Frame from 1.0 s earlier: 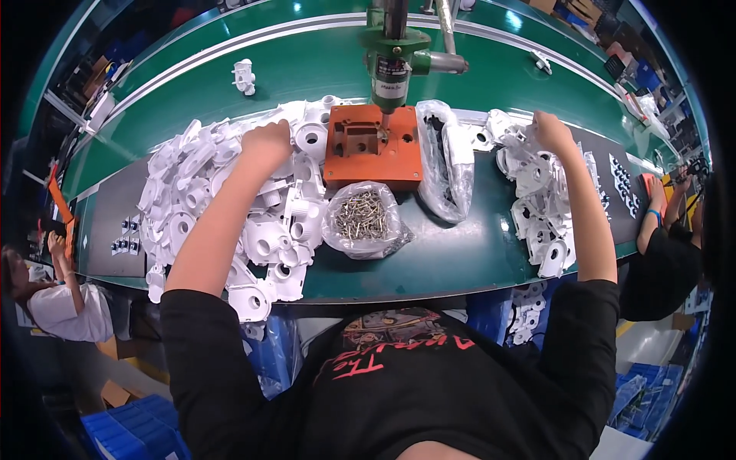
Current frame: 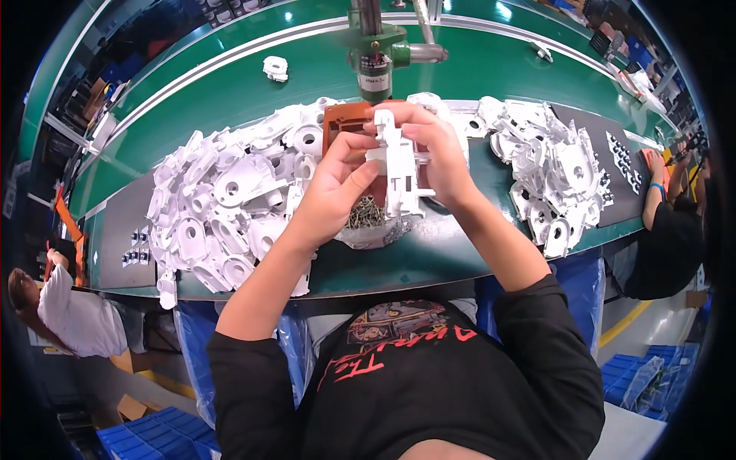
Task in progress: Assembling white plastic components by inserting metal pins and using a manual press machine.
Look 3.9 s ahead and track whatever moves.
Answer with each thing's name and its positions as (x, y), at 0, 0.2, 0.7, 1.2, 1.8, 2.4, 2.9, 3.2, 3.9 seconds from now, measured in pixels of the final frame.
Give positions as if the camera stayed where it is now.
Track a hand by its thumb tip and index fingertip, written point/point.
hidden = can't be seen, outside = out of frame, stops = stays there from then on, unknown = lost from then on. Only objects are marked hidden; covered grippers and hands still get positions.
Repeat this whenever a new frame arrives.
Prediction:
white plastic housing with tube socket: (381, 161) (387, 172) (387, 153) (359, 122) (358, 127) stops
white plastic plate with posts: (403, 170) (406, 174) (404, 139) (375, 130) (377, 139) stops
left hand: (373, 159)/(377, 145) (387, 164)/(391, 153) (384, 164)/(377, 152) (357, 142)/(357, 136) (355, 148)/(356, 144) stops
right hand: (405, 127)/(374, 114) (409, 130)/(376, 114) (423, 109)/(410, 104) (428, 147)/(428, 140) (435, 138)/(443, 141) (386, 125)/(382, 115) (380, 139)/(376, 127) (387, 153)/(385, 144) (376, 163)/(378, 159)

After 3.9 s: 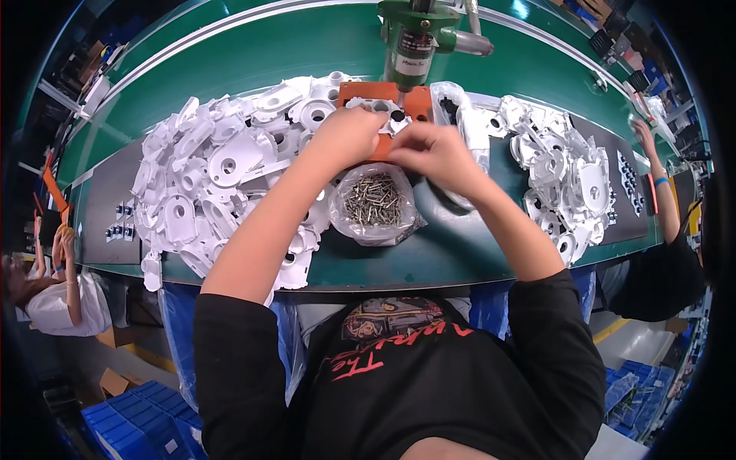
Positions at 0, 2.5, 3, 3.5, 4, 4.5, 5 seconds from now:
white plastic housing with tube socket: (375, 108) (403, 96) (274, 46) (284, 54) stops
white plastic plate with posts: (393, 122) (415, 122) (281, 57) (283, 58) stops
metal press lever: (473, 16) (491, 1) (475, 4) stops
white plastic housing with tube socket: (276, 100) (276, 100) (276, 100) (291, 86) (395, 141) (398, 188) (400, 190)
white plastic plate with posts: (496, 123) (496, 123) (496, 123) (498, 113) (459, 143) (416, 179) (414, 182)
left hand: (373, 130)/(376, 125) (396, 119)/(392, 90) (288, 62)/(276, 54) (287, 78)/(276, 73) (378, 126)/(361, 131) (390, 182)/(399, 176) (393, 183)/(401, 180)
right hand: (397, 152)/(400, 148) outside (497, 136)/(488, 108) (496, 128)/(492, 90) (445, 175)/(460, 115) (402, 212)/(416, 163) (400, 212)/(413, 170)

